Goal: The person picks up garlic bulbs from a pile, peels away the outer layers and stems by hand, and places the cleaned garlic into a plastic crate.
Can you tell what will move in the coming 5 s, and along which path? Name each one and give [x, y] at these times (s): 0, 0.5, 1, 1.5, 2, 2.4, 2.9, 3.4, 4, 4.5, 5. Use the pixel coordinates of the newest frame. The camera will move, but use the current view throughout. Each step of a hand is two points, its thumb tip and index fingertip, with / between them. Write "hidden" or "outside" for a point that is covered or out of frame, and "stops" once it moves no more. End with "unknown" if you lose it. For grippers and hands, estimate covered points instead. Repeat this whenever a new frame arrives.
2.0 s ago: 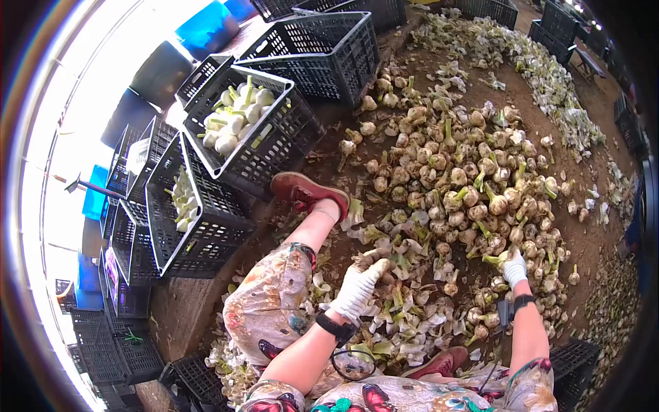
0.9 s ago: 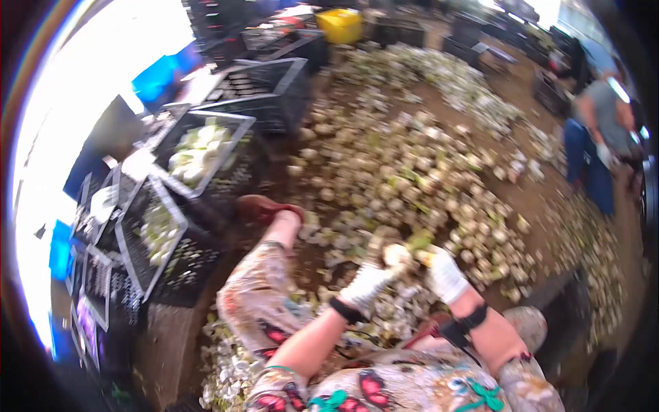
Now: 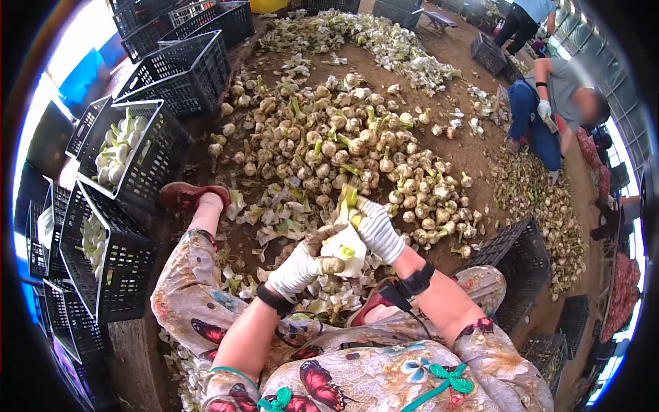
garlic bulb with green stem: [342, 252] [304, 222] [300, 222] [281, 225] [136, 152] hidden hidden hidden hidden hidden hidden
garlic bulb with green stem: hidden hidden hidden [392, 222] [392, 222] [391, 222] [338, 222] [329, 234] [306, 226] [315, 225] [288, 224]
small yellow-handled knife: [355, 218] [350, 232] [323, 242] hidden hidden hidden [348, 231] [355, 234] [345, 238] [341, 232] hidden
left hand: [338, 260]/[341, 224] [286, 211]/[297, 208] [292, 214]/[293, 207] [260, 208]/[278, 207] [148, 178]/[156, 166] [252, 199]/[258, 194] [330, 229]/[325, 214] [321, 230]/[334, 227] [308, 230]/[304, 210] [314, 230]/[311, 211] [270, 214]/[285, 210]
right hand: [349, 212]/[342, 204] [345, 221]/[338, 216] [321, 228]/[319, 208] [327, 263]/[324, 254] [393, 220]/[395, 217] [390, 241]/[389, 237] [338, 221]/[334, 220] [344, 230]/[337, 226] [337, 231]/[333, 225] [330, 228]/[331, 215] [338, 259]/[337, 252]

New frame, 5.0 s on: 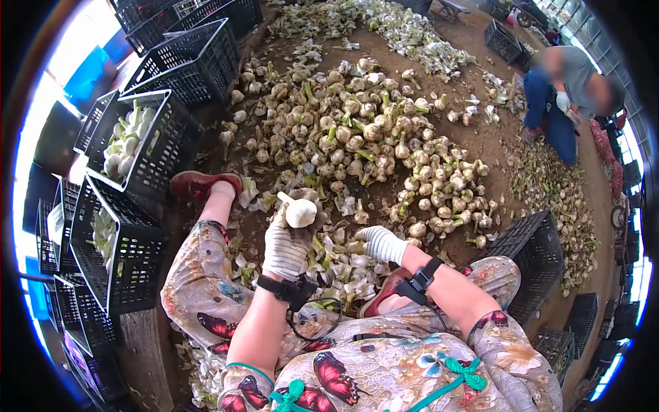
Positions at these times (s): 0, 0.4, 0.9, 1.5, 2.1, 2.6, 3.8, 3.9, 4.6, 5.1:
garlic bulb with green stem: [301, 213] [175, 211] hidden hidden hidden hidden hidden hidden hidden hidden
garlic bulb with green stem: [398, 213] [398, 213] [409, 198] [343, 223] [341, 227] [322, 207] [307, 219] [314, 222] hidden hidden
garlic bulb with green stem: hidden hidden hidden hidden hidden hidden hidden hidden [420, 224] [376, 206]
small yellow-handled knife: hidden hidden hidden [362, 217] [364, 230] [371, 221] [355, 244] [347, 233] [378, 206] [391, 195]
left hand: [283, 202]/[298, 198] [157, 220]/[170, 203] [262, 196]/[268, 191] [354, 239]/[336, 206] [320, 212]/[333, 212] [334, 222]/[319, 195] [296, 207]/[308, 206] [306, 212]/[316, 208] [144, 178]/[160, 158] [338, 228]/[325, 200]
right hand: [352, 248]/[351, 241] [388, 229]/[386, 220] [404, 209]/[403, 205] [353, 210]/[347, 210] [358, 226]/[354, 218] [361, 212]/[355, 207] [339, 244]/[335, 214] [337, 229]/[335, 210] [411, 211]/[416, 200] [390, 194]/[386, 189]

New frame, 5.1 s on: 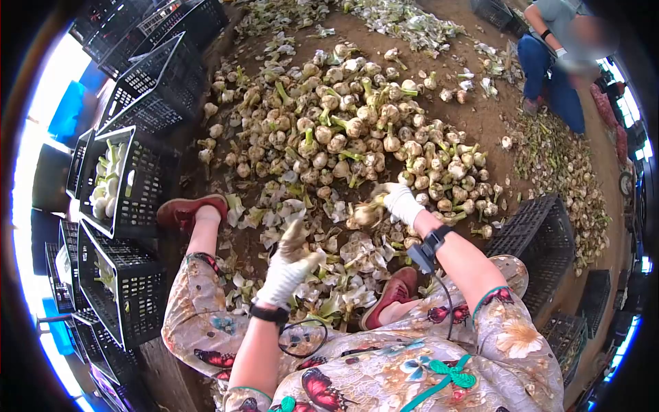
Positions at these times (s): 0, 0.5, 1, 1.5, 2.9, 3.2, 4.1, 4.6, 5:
garlic bulb with green stem: [364, 214] [317, 256] [306, 255] [296, 253] [282, 251] [231, 259] hidden hidden hidden
garlic bulb with green stem: hidden hidden hidden hidden [409, 244] [396, 239] [360, 223] [305, 263] [303, 264]
small yellow-handled knife: [380, 200] [344, 251] [339, 252] [332, 262] hidden hidden hidden [332, 247] [341, 252]
left hand: [317, 255]/[301, 225] [304, 251]/[319, 235] [304, 260]/[297, 234] [300, 255]/[291, 233] [260, 241]/[277, 231] [202, 244]/[213, 239] [308, 239]/[318, 233] [305, 257]/[301, 233] [304, 263]/[310, 238]
right hand: [379, 199]/[374, 194] [330, 245]/[324, 243] [330, 246]/[323, 238] [321, 251]/[313, 237] [339, 271]/[335, 260] [375, 225]/[377, 222] [363, 229]/[363, 211] [316, 243]/[311, 236] [326, 252]/[317, 244]

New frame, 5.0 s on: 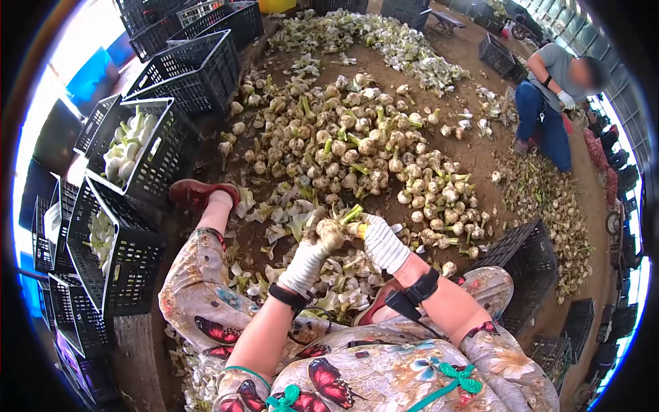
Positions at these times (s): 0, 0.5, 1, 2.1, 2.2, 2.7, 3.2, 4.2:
garlic bulb with green stem: [329, 231] [328, 221] [317, 214] [295, 219] [304, 227] [287, 225] hidden hidden
garlic bulb with green stem: hidden hidden hidden [409, 252] [409, 252] hidden hidden [330, 240]
small yellow-handled knife: [359, 230] [360, 231] [365, 230] [339, 243] [335, 244] hidden hidden [358, 236]
left hand: [330, 231]/[333, 216] [322, 226]/[303, 201] [320, 223]/[310, 199] [278, 208]/[293, 205] [287, 210]/[301, 210] [268, 213]/[286, 212] [213, 203]/[214, 196] [314, 221]/[333, 222]
right hand: [347, 227]/[339, 222] [353, 225]/[345, 216] [353, 222]/[347, 214] [337, 255]/[334, 235] [330, 236]/[329, 202] [387, 236]/[384, 229] [406, 255]/[404, 249] [347, 233]/[338, 229]

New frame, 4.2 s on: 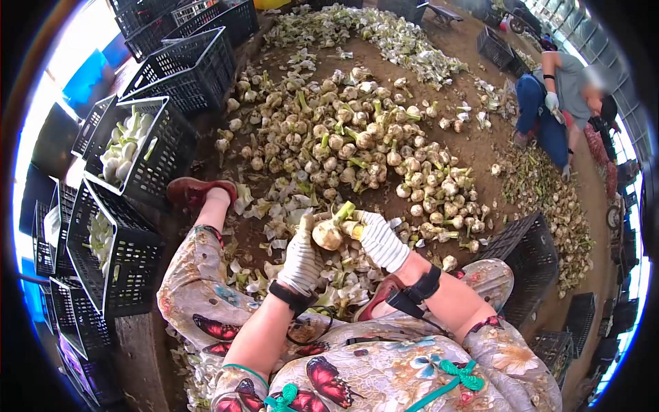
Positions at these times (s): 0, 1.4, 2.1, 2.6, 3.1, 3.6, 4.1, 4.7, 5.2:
garlic bulb with green stem: [327, 235] [305, 219] [309, 224] [313, 228] [293, 225] [211, 212] hidden hidden hidden
garlic bulb with green stem: hidden hidden hidden hidden hidden hidden hidden [445, 187] [378, 201]
small yellow-handled knife: [355, 231] [350, 230] [336, 232] [337, 234] [346, 252] hidden hidden hidden hidden
left hand: [310, 216]/[330, 216] [257, 220]/[289, 202] [306, 214]/[310, 209] [314, 218]/[315, 213] [279, 209]/[295, 210] [195, 208]/[206, 196] [285, 165]/[298, 165] [379, 166]/[378, 173] [415, 211]/[428, 200]
right hand: [344, 227]/[335, 224] [342, 220]/[331, 212] [323, 224]/[325, 208] [333, 228]/[335, 215] [335, 252]/[336, 234] [359, 266]/[351, 257] [453, 193]/[452, 189] [447, 190]/[449, 188] [400, 192]/[389, 204]

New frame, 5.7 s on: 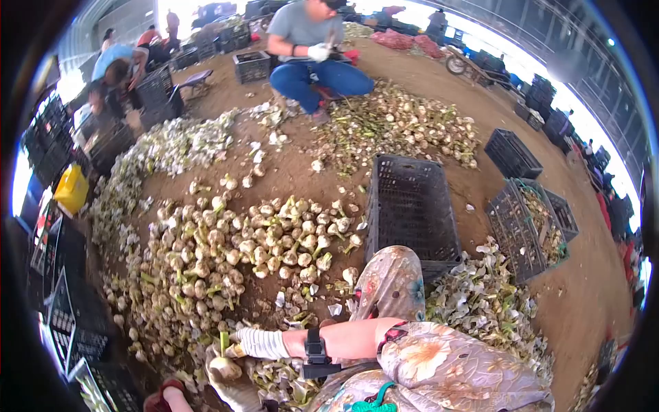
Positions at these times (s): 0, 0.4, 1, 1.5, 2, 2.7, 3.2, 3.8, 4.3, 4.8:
garlic bulb with green stem: [224, 369] [228, 367] [226, 367] [213, 360] [225, 367] [235, 360] [209, 371] [218, 382] [215, 379] [97, 401]
small yellow-handled knife: [237, 350] [241, 351] [243, 353] [240, 349] [241, 354] [250, 339] [244, 356] [236, 377] [257, 369] hidden
left hand: [209, 370]/[219, 356] [211, 369]/[226, 355] [205, 365]/[222, 358] [223, 364]/[199, 356] [223, 371]/[218, 354] [220, 366]/[221, 354] [190, 374]/[195, 364] [195, 374]/[205, 366] [196, 375]/[204, 367] [111, 406]/[106, 399]
right hand: [227, 353]/[226, 356] [228, 352]/[230, 354] [235, 354]/[224, 348] [230, 349]/[225, 348] [230, 362]/[219, 351] [243, 345]/[240, 343] [282, 359]/[282, 353] [228, 378]/[211, 366] [255, 375]/[244, 370] [300, 275]/[303, 273]

